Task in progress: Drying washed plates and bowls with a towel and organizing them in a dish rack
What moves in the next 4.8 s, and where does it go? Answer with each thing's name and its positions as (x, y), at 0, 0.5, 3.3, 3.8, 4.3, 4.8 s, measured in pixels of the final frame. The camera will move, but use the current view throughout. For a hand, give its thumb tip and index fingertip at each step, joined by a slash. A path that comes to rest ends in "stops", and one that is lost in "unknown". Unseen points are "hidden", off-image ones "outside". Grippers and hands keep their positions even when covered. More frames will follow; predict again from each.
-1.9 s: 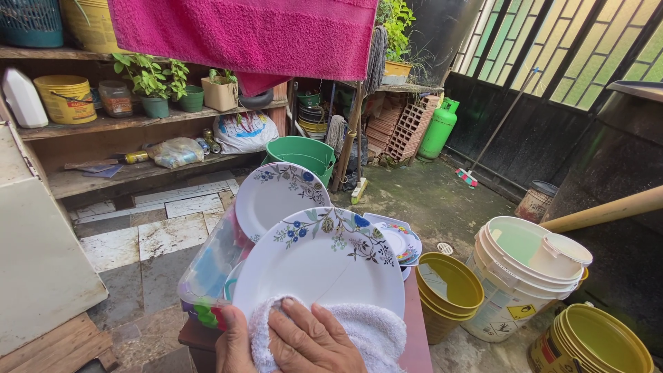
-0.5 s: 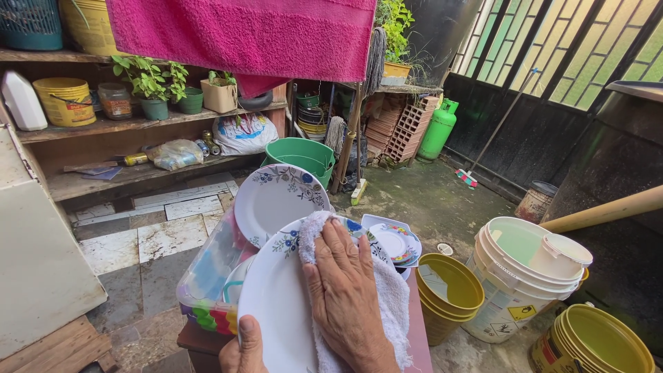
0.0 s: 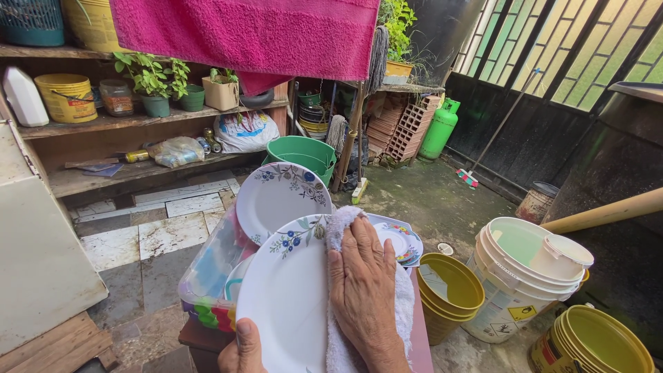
large white plate with blue flowers: hidden (295, 299) (296, 282) (310, 287) (310, 286) (307, 279)
small white towel: (373, 290) (350, 311) (360, 335) (375, 330) stops
right hand: (335, 255)/(343, 228) (360, 254)/(368, 246) (374, 300)/(376, 283) (391, 299)/(413, 267) (393, 295)/(411, 264) (391, 297)/(407, 266)

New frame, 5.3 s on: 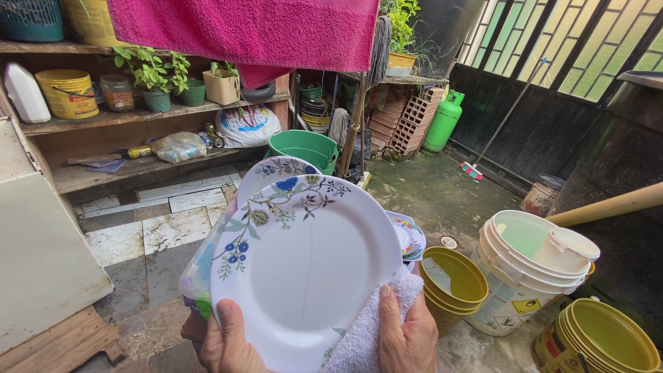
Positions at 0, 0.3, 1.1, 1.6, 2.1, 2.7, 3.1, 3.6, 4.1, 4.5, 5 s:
large white plate with blue flowers: (307, 271) (304, 269) (304, 254) (310, 234) (311, 213) (307, 204) (301, 198) (299, 191) (297, 186) (292, 181) (289, 182)
small white towel: (369, 326) (365, 326) (359, 324) (359, 310) (355, 293) (350, 281) (343, 274) (345, 270) (348, 260) (345, 251) (341, 248)
left hand: (226, 302)/(219, 284) (225, 301)/(223, 284) (229, 281)/(217, 262) (247, 258)/(239, 234) (252, 242)/(246, 224) (254, 230)/(252, 216) (251, 223)/(247, 209) (251, 214)/(248, 199) (246, 207)/(244, 196) stops
right hand: (390, 288)/(410, 258) (385, 289)/(399, 259) (379, 279)/(386, 255) (379, 257)/(385, 242) (372, 232)/(375, 225) (364, 222)/(369, 225) (354, 216)/(356, 213) (352, 214)/(354, 212) (343, 212)/(351, 201) (339, 205)/(346, 194) (335, 204)/(341, 194)

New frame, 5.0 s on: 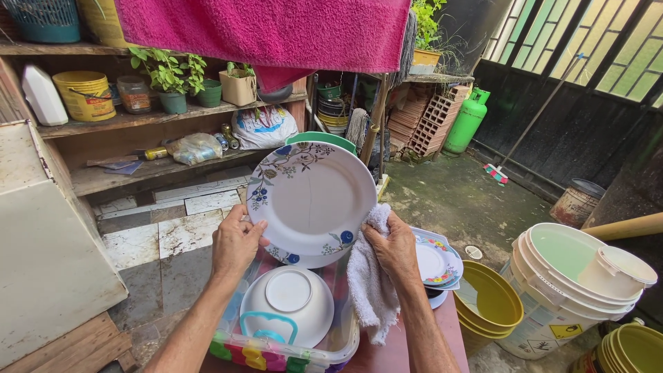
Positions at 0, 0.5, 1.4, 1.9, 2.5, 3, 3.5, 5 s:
large white plate with blue flowers: (312, 200) (308, 203) (302, 213) (303, 216) (301, 218) (301, 222) stops
small white towel: (371, 278) (366, 280) (364, 280) (364, 279) (362, 280) (362, 281) (359, 280) (386, 302)
left hand: (267, 224)/(263, 217) (263, 225)/(259, 223) (259, 229)/(254, 223) (260, 230)/(258, 228) (258, 229)/(257, 220) (257, 228)/(253, 211) (264, 231)/(251, 209) (286, 254)/(278, 226)
right hand: (364, 227)/(371, 214) (357, 228)/(364, 217) (351, 231)/(358, 220) (352, 232)/(357, 222) (350, 234)/(356, 223) (351, 236)/(358, 228) (355, 236)/(364, 226) (402, 258)/(411, 265)

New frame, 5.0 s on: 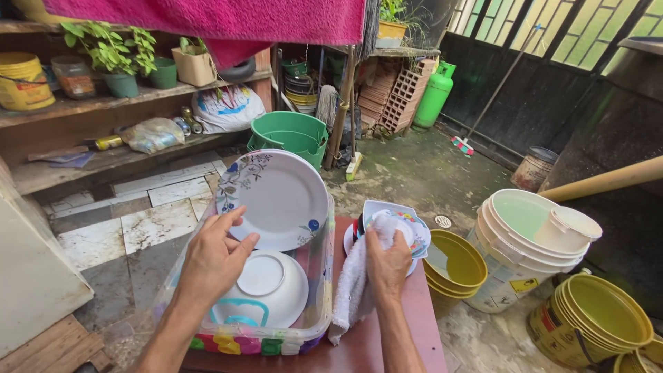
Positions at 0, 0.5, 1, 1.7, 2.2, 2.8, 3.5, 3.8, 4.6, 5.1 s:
small white towel: (357, 275) (395, 290) (401, 290) (403, 289) (406, 288) (410, 293) (402, 339) (396, 354) (398, 314) (395, 316)
small saucer with colorful floral rim: (402, 231) (402, 231) (402, 231) (402, 231) (395, 230) (402, 237) (373, 273) (361, 289) (380, 250) (371, 253)
left hand: (253, 236)/(242, 209) (280, 270)/(278, 241) (283, 286)/(281, 256) (295, 290)/(294, 261) (314, 300)/(312, 270) (336, 313)/(335, 285) (348, 296)/(328, 269) (334, 292)/(325, 261) (355, 252)/(349, 224) (351, 253)/(342, 218)
right hand: (371, 231)/(380, 237) (416, 242)/(428, 250) (412, 238)/(424, 248) (409, 245)/(425, 252) (413, 246)/(433, 250) (421, 255)/(431, 251) (403, 297)/(410, 271) (393, 309)/(403, 276) (404, 265)/(418, 245) (396, 268)/(406, 253)

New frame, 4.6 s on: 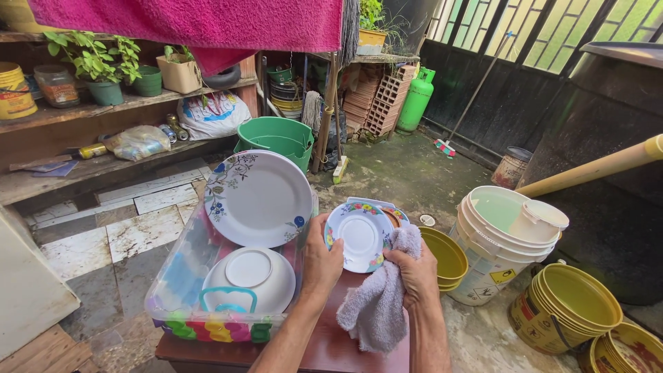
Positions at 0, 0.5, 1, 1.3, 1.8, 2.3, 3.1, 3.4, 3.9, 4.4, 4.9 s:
small white towel: (378, 298) (375, 299) (381, 291) (377, 310) (371, 322) (365, 324) (362, 327) (359, 328) (357, 328) stops
small saucer with colorful floral rim: (358, 237) (348, 239) (353, 253) (350, 262) (344, 271) (342, 277) (339, 280) (334, 278) (333, 276) (327, 274) (323, 272)
left hand: (337, 243)/(331, 217) (333, 243)/(324, 211) (338, 253)/(333, 215) (334, 259)/(335, 222) (330, 263)/(333, 227) (328, 271)/(329, 234) (318, 276)/(319, 236) (314, 271)/(310, 236) (309, 270)/(303, 237) (301, 269)/(294, 239) (295, 270)/(283, 240)
right hand: (383, 253)/(395, 234) (375, 255)/(384, 242) (379, 237)/(382, 229) (353, 243)/(357, 229) (343, 249)/(345, 235) (351, 249)/(358, 229) (358, 254)/(362, 232) (358, 255)/(363, 235) (360, 257)/(360, 242) (360, 259)/(357, 247) (359, 266)/(356, 251)

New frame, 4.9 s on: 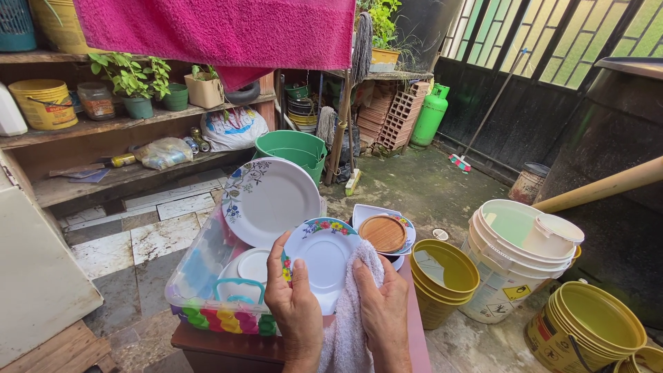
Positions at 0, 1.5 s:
right hand: (357, 260)/(355, 248) (360, 269)/(355, 266)

